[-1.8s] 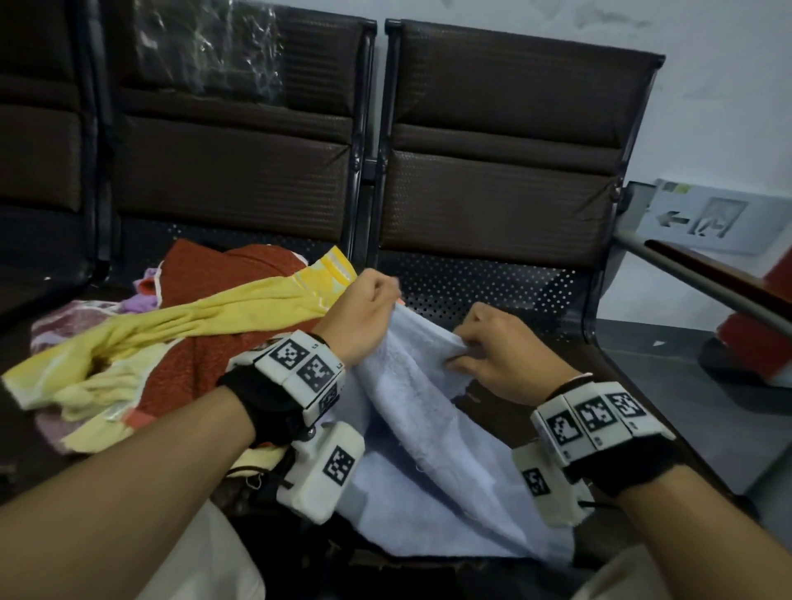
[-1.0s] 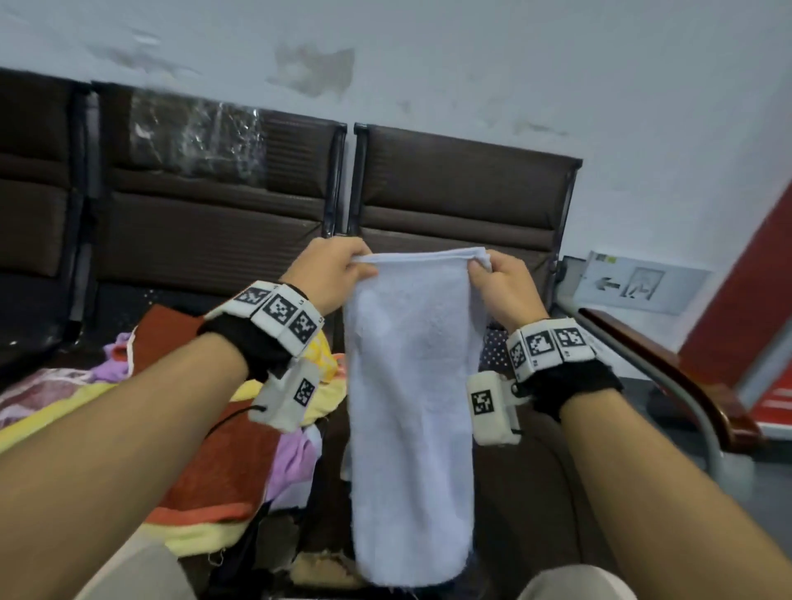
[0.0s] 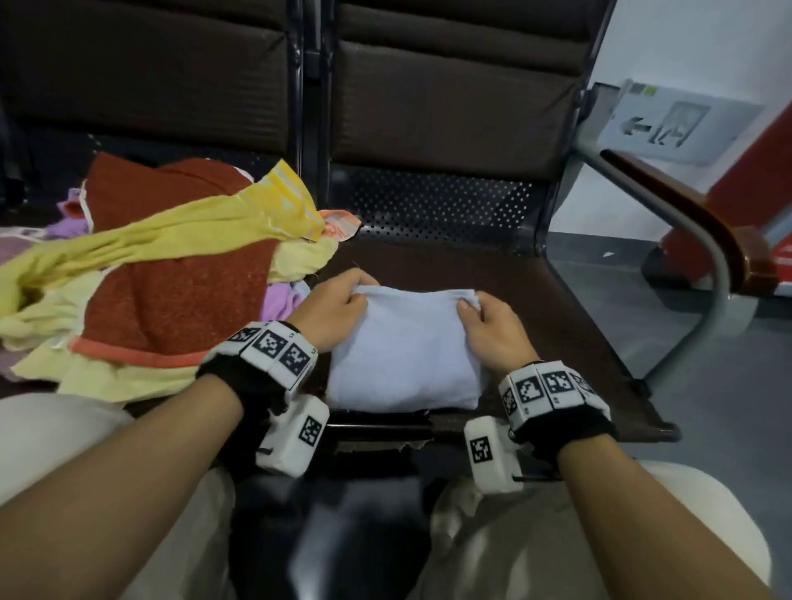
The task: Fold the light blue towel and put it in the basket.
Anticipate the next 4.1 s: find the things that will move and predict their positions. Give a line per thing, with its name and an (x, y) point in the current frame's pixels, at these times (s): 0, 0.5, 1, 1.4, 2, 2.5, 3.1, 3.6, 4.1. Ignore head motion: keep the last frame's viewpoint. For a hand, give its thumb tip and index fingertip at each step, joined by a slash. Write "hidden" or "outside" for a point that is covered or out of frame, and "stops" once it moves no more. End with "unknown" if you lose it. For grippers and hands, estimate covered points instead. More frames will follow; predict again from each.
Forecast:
light blue towel: (406, 350) (397, 345) (396, 327) (398, 339) (391, 328) (394, 314) (588, 273) outside outside
left hand: (357, 297)/(377, 292) (353, 302)/(355, 274) (384, 381)/(381, 346) (365, 339)/(358, 337) (357, 301)/(351, 298) (391, 289)/(374, 266) (584, 286)/(559, 239) (766, 584)/(737, 548) outside
right hand: (460, 300)/(459, 318) (437, 314)/(437, 299) (436, 355)/(420, 349) (444, 360)/(434, 345) (428, 308)/(446, 313) (419, 272)/(429, 264) (686, 210)/(716, 174) outside outside

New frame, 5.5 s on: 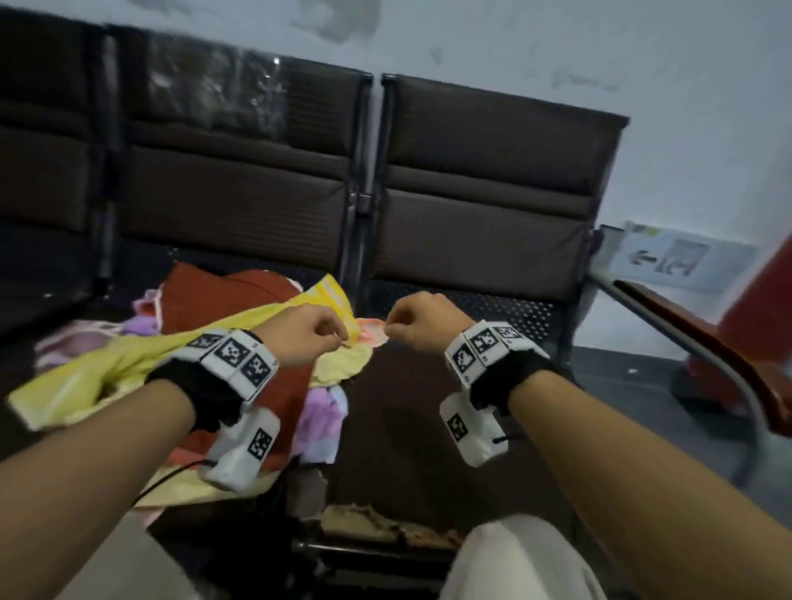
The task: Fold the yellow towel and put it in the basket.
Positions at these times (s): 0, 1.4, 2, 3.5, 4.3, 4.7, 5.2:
yellow towel: (142, 356) (198, 358) (424, 393) (424, 418) (430, 419) (424, 413) (421, 407)
left hand: (340, 344)/(345, 342) (334, 351)/(327, 361) (382, 348)/(370, 356) (417, 352)/(414, 346) (429, 357)/(425, 320) (395, 337)/(389, 349) (397, 333)/(389, 307)
right hand: (384, 329)/(386, 332) (343, 369)/(356, 372) (479, 316)/(479, 319) (445, 401)/(451, 381) (432, 359)/(429, 363) (447, 387)/(451, 394) (443, 355)/(435, 335)

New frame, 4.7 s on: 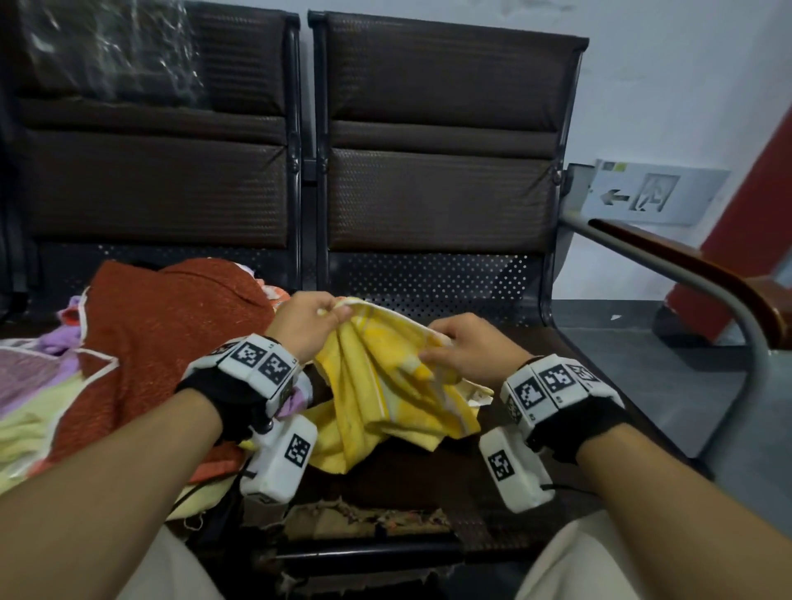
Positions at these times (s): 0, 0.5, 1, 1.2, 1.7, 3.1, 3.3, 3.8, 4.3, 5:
yellow towel: (384, 384) (379, 376) (364, 377) (361, 397) (358, 402) (344, 412) (352, 413) (359, 410) (358, 401) (374, 394)
left hand: (350, 304)/(345, 319) (347, 297)/(338, 269) (313, 304)/(325, 297) (322, 309)/(324, 306) (344, 310)/(354, 323) (218, 286)/(231, 298) (230, 294)/(242, 305) (241, 293)/(255, 302) (209, 298)/(224, 302) (246, 267)/(261, 274)
right hand: (416, 353)/(421, 360) (403, 314)/(392, 293) (369, 266)/(372, 287) (351, 326)/(352, 326) (345, 326)/(354, 323) (465, 374)/(480, 362) (450, 415)/(495, 427) (494, 431)/(492, 426) (499, 358)/(506, 352) (504, 316)/(517, 323)

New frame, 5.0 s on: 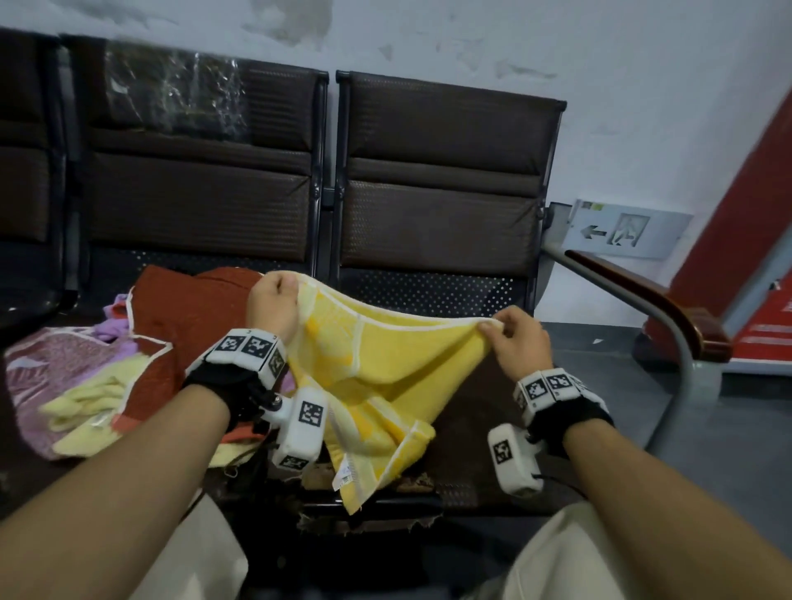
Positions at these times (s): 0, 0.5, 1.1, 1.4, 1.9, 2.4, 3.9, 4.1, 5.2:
yellow towel: (377, 377) (427, 299) (402, 378) (395, 405) (380, 415) (381, 417) (367, 429) (378, 420) (402, 242)
left hand: (287, 273)/(295, 279) (275, 132)/(273, 125) (286, 234)/(292, 238) (336, 264)/(342, 271) (358, 298)/(365, 307) (371, 320)/(381, 327) (349, 343)/(339, 331) (354, 329)/(342, 327) (361, 148)/(365, 149)
right hand: (482, 322)/(492, 328) (609, 186)/(601, 178) (532, 263)/(526, 253) (463, 287)/(454, 287) (391, 301)/(394, 305) (374, 321)/(381, 321) (405, 364)/(413, 361) (426, 323)/(433, 328) (472, 151)/(470, 160)

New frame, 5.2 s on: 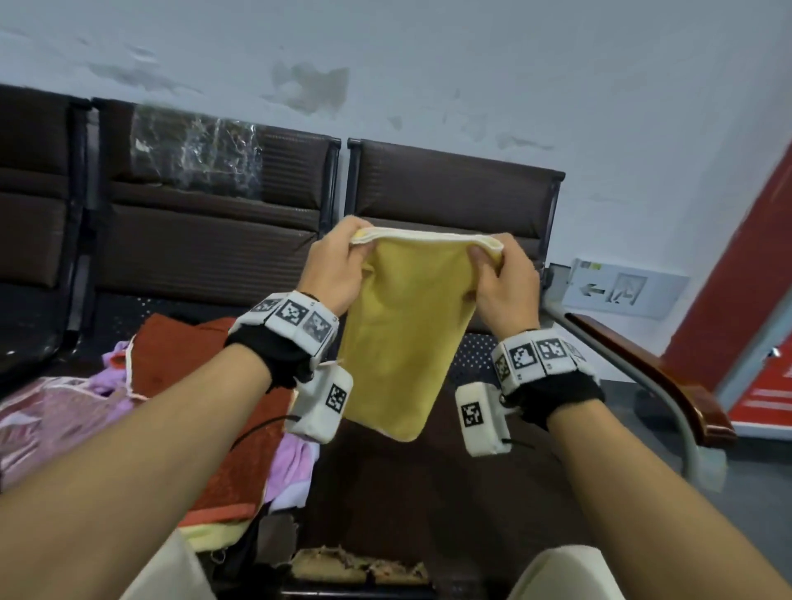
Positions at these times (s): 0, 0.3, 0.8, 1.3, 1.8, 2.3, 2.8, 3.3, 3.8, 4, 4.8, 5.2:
yellow towel: (406, 328) (396, 443) (405, 520) (392, 486) (382, 492) (396, 485) (390, 469) (395, 477) (386, 504) (404, 481) outside outside
left hand: (370, 239)/(373, 238) (360, 398)/(363, 395) (361, 477)/(353, 482) (359, 424)/(348, 439) (349, 459)/(353, 440) (364, 497)/(367, 490) (363, 448)/(361, 447) (368, 459)/(354, 462) (415, 474)/(397, 433) (425, 504)/(433, 455) outside outside
right hand: (476, 246)/(474, 253) (445, 451)/(456, 425) (457, 528)/(447, 513) (428, 461)/(435, 460) (422, 549)/(411, 508) (428, 514)/(421, 492) (425, 461)/(426, 453) (416, 447)/(441, 453) (408, 448)/(421, 440) (422, 436)/(430, 406) outside outside

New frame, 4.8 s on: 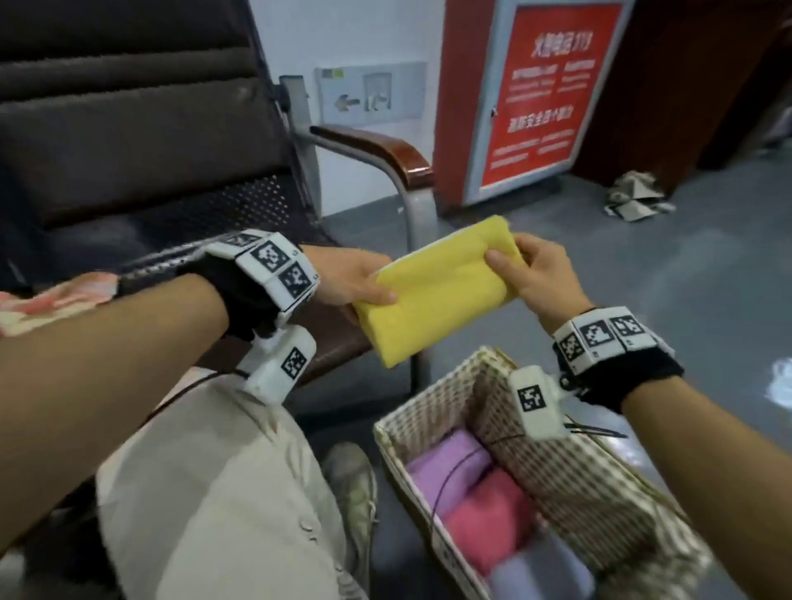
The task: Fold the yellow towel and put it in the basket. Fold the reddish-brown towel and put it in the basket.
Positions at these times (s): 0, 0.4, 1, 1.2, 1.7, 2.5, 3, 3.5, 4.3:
yellow towel: (437, 289) (486, 443) (460, 477) (460, 477) hidden hidden hidden hidden hidden
reddish-brown towel: outside outside outside outside outside outside outside (17, 264) (47, 287)
left hand: (400, 297)/(403, 292) (453, 452)/(459, 436) (419, 410)/(424, 411) (379, 353)/(386, 353) (30, 300)/(40, 298) outside outside (46, 322)/(37, 298) (21, 238)/(16, 241)
right hand: (488, 256)/(487, 250) (523, 414)/(524, 400) (475, 417)/(471, 414) (429, 357)/(423, 358) (104, 260)/(108, 263) outside outside (89, 202)/(66, 206) (64, 244)/(70, 257)

